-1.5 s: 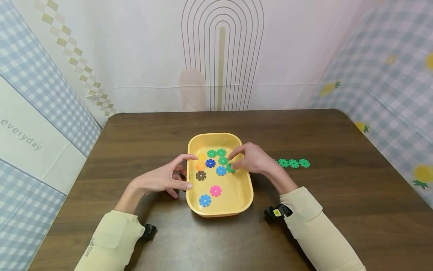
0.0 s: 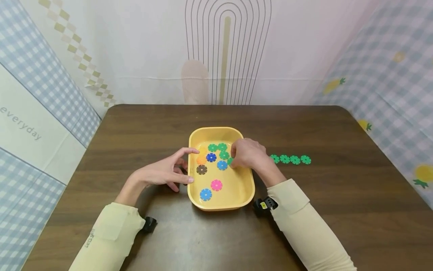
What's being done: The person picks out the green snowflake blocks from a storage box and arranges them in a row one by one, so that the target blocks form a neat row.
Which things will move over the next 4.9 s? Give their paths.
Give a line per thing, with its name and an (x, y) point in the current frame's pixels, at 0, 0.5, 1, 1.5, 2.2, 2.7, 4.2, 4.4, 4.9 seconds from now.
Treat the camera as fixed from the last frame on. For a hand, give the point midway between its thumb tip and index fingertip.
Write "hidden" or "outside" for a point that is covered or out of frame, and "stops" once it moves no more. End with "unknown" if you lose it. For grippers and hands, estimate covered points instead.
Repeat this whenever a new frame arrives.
green snowflake block: (231, 161) (233, 162) (233, 162) (237, 151) (258, 140) (269, 147) (301, 146) (307, 146) (314, 148)
right hand: (234, 163) (236, 161) (238, 160) (242, 150) (262, 142) (272, 144) (307, 144) (312, 144) (318, 147)

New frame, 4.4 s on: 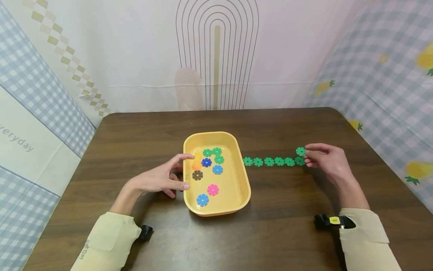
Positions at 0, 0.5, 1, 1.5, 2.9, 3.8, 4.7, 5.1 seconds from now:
green snowflake block: (301, 151) (309, 153) (312, 159) (311, 160) stops
right hand: (306, 149) (312, 152) (316, 157) (315, 159) (317, 159) (277, 132) (231, 146) (229, 145)

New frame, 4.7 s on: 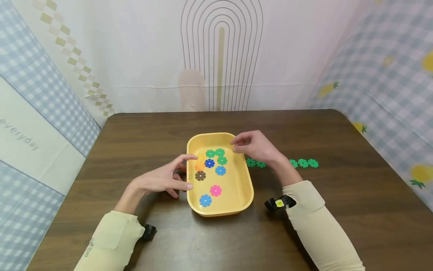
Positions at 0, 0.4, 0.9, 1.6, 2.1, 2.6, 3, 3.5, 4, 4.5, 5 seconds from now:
green snowflake block: (222, 160) (222, 160) (222, 160) (222, 160) (223, 159) (225, 159) (225, 159) (228, 159) (229, 161) (229, 160) (235, 146)
right hand: (234, 147) (232, 146) (228, 155) (227, 159) (226, 158) (228, 159) (227, 159) (231, 160) (233, 159) (233, 158) (240, 146)

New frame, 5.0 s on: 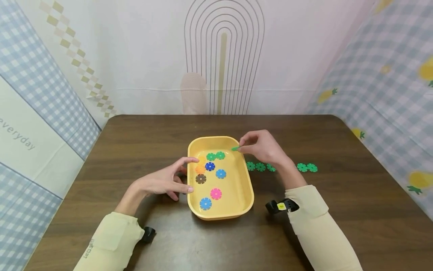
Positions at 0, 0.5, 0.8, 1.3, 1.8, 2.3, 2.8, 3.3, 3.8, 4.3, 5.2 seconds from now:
green snowflake block: (235, 149) (245, 148) (251, 148) (263, 150) (277, 150) (296, 151) (313, 152) (323, 158) (325, 163) (324, 165) (324, 167)
right hand: (240, 149) (250, 147) (255, 147) (266, 149) (280, 150) (299, 151) (316, 152) (323, 158) (325, 163) (325, 164) (324, 167)

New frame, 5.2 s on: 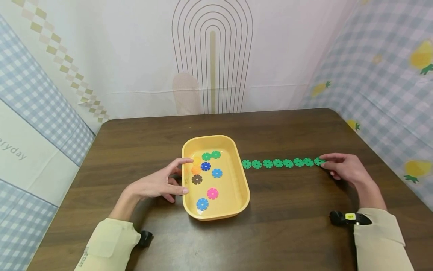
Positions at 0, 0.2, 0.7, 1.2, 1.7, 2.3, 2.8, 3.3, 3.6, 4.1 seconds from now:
right hand: (321, 161) (320, 162) (321, 159) (322, 160) (314, 145) (269, 136) (235, 142) (226, 146) (222, 150) (218, 154)

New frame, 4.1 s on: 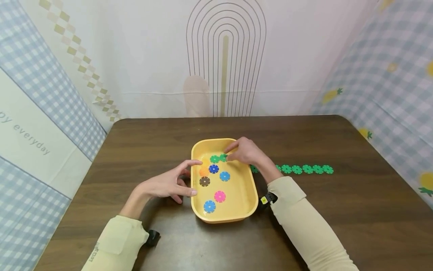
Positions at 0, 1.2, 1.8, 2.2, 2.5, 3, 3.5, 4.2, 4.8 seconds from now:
green snowflake block: (224, 157) (224, 159) (226, 160) (228, 162) (230, 163) (231, 167) (234, 158) (248, 141) (256, 146)
right hand: (227, 156) (226, 158) (228, 159) (231, 162) (233, 164) (234, 164) (238, 157) (253, 141) (259, 144)

